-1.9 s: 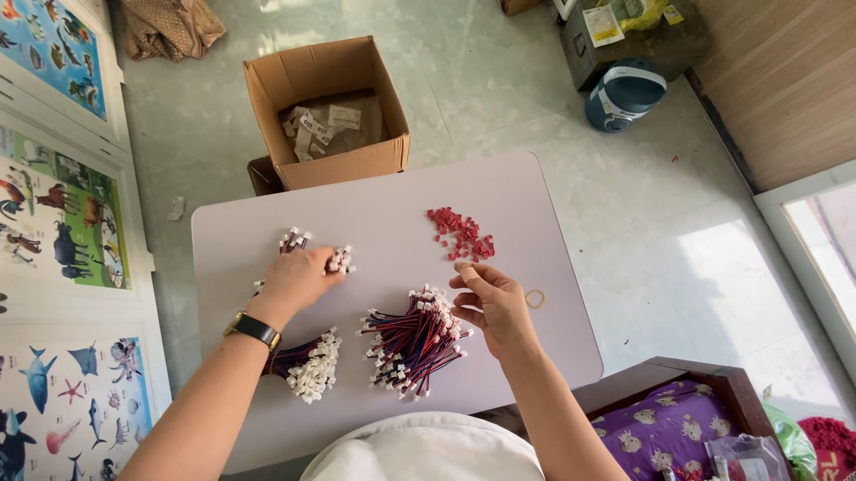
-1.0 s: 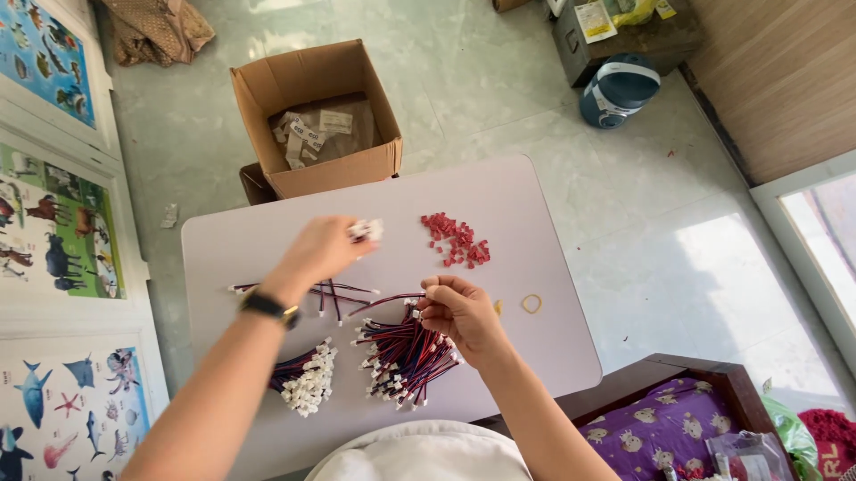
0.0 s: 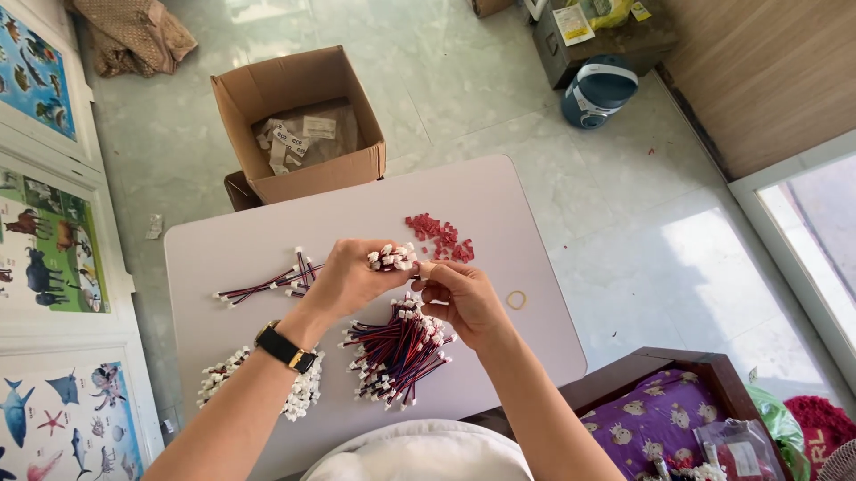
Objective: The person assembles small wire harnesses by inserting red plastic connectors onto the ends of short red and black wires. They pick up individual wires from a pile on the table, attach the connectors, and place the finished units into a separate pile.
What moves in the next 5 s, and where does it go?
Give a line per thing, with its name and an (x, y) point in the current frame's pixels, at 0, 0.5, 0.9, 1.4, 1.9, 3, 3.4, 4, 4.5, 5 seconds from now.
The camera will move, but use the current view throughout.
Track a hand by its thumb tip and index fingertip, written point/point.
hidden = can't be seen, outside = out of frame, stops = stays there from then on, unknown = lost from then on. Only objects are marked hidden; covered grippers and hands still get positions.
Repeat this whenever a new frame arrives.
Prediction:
handful of wires with white plugs: (381, 261) (386, 289) (383, 300) (312, 263) (319, 299) (421, 248) (391, 216) (398, 276) (387, 276) (340, 276)
red and black wire: (342, 297) (342, 297) (342, 297) (342, 297) (342, 297) (494, 227) (453, 222) (425, 283) hidden hidden
left hand: (416, 275)/(403, 276) (410, 302)/(413, 292) (403, 308)/(414, 304) (333, 273)/(339, 285) (325, 307)/(325, 298) (430, 254)/(429, 247) (422, 228)/(418, 232) (419, 294)/(422, 283) (407, 291)/(410, 286) (364, 279)/(366, 279)
right hand: (424, 268)/(420, 267) (422, 285)/(418, 289) (427, 296)/(421, 300) (418, 274)/(416, 277) (410, 290)/(406, 283) (501, 248)/(507, 236) (473, 266)/(467, 238) (436, 282)/(447, 228) (426, 273)/(416, 275) (385, 257)/(383, 270)

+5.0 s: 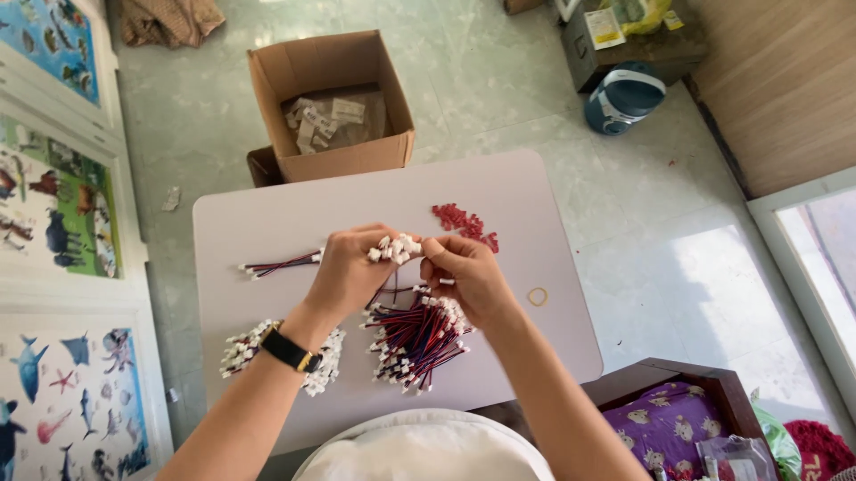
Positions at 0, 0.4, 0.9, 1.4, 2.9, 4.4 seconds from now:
handful of wires with white plugs: (388, 251) (296, 249) (399, 203) (445, 233) (442, 236) (388, 242)
red and black wire: (396, 283) (374, 291) (397, 266) (548, 219) (433, 271) (378, 288)
left hand: (410, 256)/(413, 256) (326, 245)/(324, 279) (434, 218)/(424, 229) (443, 237)/(461, 227) (458, 249)/(470, 240) (416, 244)/(418, 244)
right hand: (428, 238)/(423, 251) (385, 248)/(381, 242) (447, 213)/(444, 208) (580, 235)/(574, 236) (474, 239)/(466, 240) (431, 229)/(425, 238)

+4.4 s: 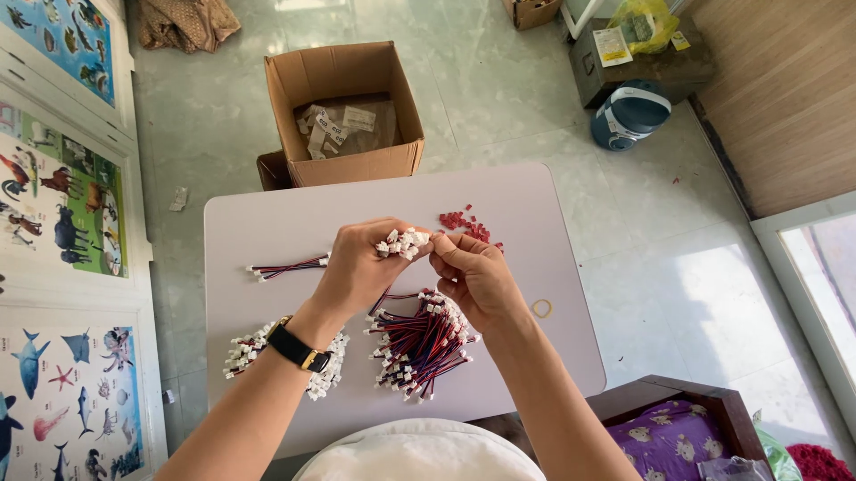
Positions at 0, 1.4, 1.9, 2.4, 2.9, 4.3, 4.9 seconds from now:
handful of wires with white plugs: (397, 246) (416, 283) (416, 236) (426, 270) (423, 280) (352, 271) (327, 251)
red and black wire: (385, 291) (487, 220) (441, 269) (449, 279) hidden hidden hidden
left hand: (425, 250)/(428, 250) (422, 286)/(422, 285) (460, 246)/(453, 248) (443, 279)/(446, 279) (435, 288)/(450, 272) (366, 272)/(382, 260) (345, 254)/(356, 241)
right hand: (439, 235)/(432, 244) (513, 203)/(519, 199) (455, 265)/(456, 268) (450, 267)/(447, 275) (453, 273)/(447, 268) (385, 260)/(385, 266) (364, 241)/(363, 248)

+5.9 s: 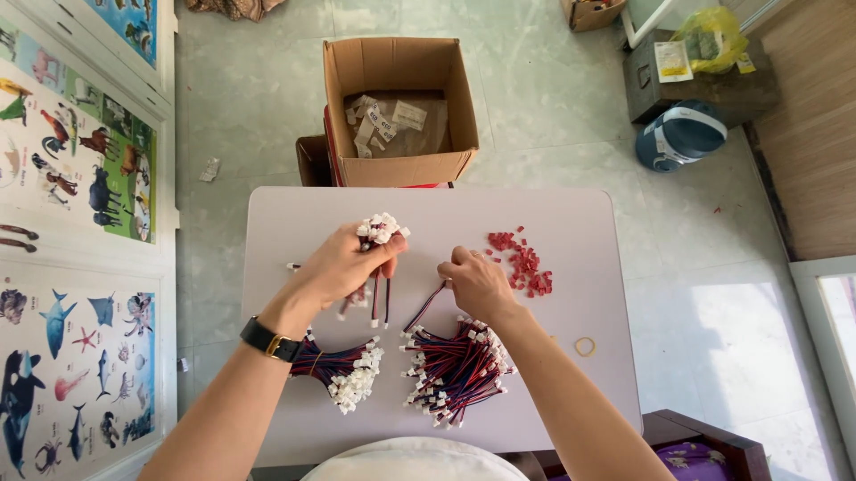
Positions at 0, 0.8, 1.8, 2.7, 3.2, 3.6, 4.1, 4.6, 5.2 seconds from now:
handful of wires with white plugs: (377, 237) (486, 260) (423, 313) (287, 294) (439, 232) (494, 249) (403, 248) (384, 286) (322, 266)
red and black wire: (427, 306) (475, 299) (451, 321) hidden hidden hidden hidden hidden hidden
red and black wire: (388, 301) (388, 301) (388, 301) (388, 301) (387, 303) (424, 288) (428, 285) (407, 312) hidden
left hand: (408, 238)/(392, 271) (504, 277)/(487, 275) (455, 325)/(455, 323) (331, 290)/(327, 306) (455, 255)/(444, 241) (484, 253)/(488, 250) (424, 275)/(407, 268) (404, 305)/(387, 309) (344, 282)/(325, 285)
right hand: (452, 283)/(448, 278) (509, 280)/(500, 286) (456, 308)/(451, 303) (384, 276)/(374, 260) (417, 289)/(407, 282) (432, 296)/(426, 291) (447, 277)/(448, 262) (420, 288)/(413, 294) (364, 263)/(364, 270)

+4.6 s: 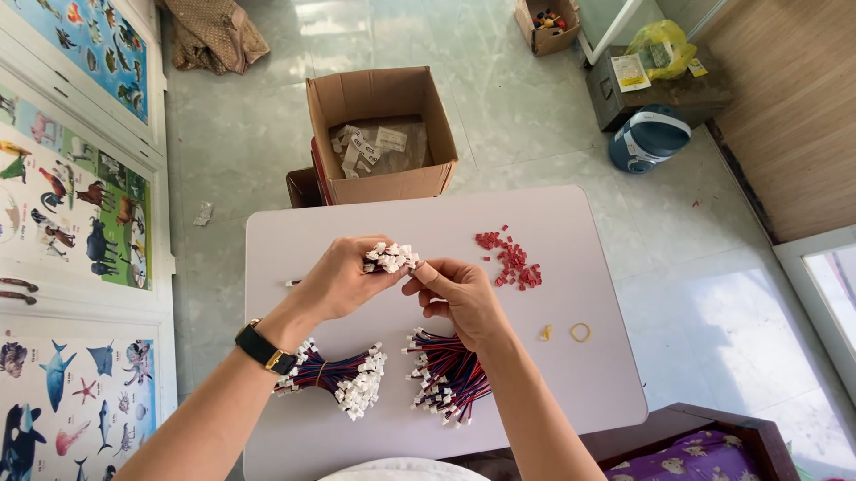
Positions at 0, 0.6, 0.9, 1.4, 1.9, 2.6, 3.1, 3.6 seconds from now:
handful of wires with white plugs: (385, 259) (328, 251) (291, 240) (487, 225) (464, 218) (423, 223) (422, 238) (405, 237)
red and black wire: hidden hidden (346, 290) (414, 306) (424, 315) (415, 278) (410, 272) (422, 261)
left hand: (405, 275)/(390, 280) (348, 263)/(331, 269) (321, 239)/(312, 269) (487, 233)/(488, 235) (465, 227)/(462, 219) (433, 241)/(424, 249) (432, 251)/(424, 252) (428, 253)/(409, 256)
right hand: (419, 264)/(413, 273) (366, 251)/(366, 261) (385, 280)/(374, 272) (442, 299)/(432, 297) (463, 300)/(450, 299) (454, 266)/(447, 269) (440, 252)/(434, 262) (435, 252)/(431, 252)

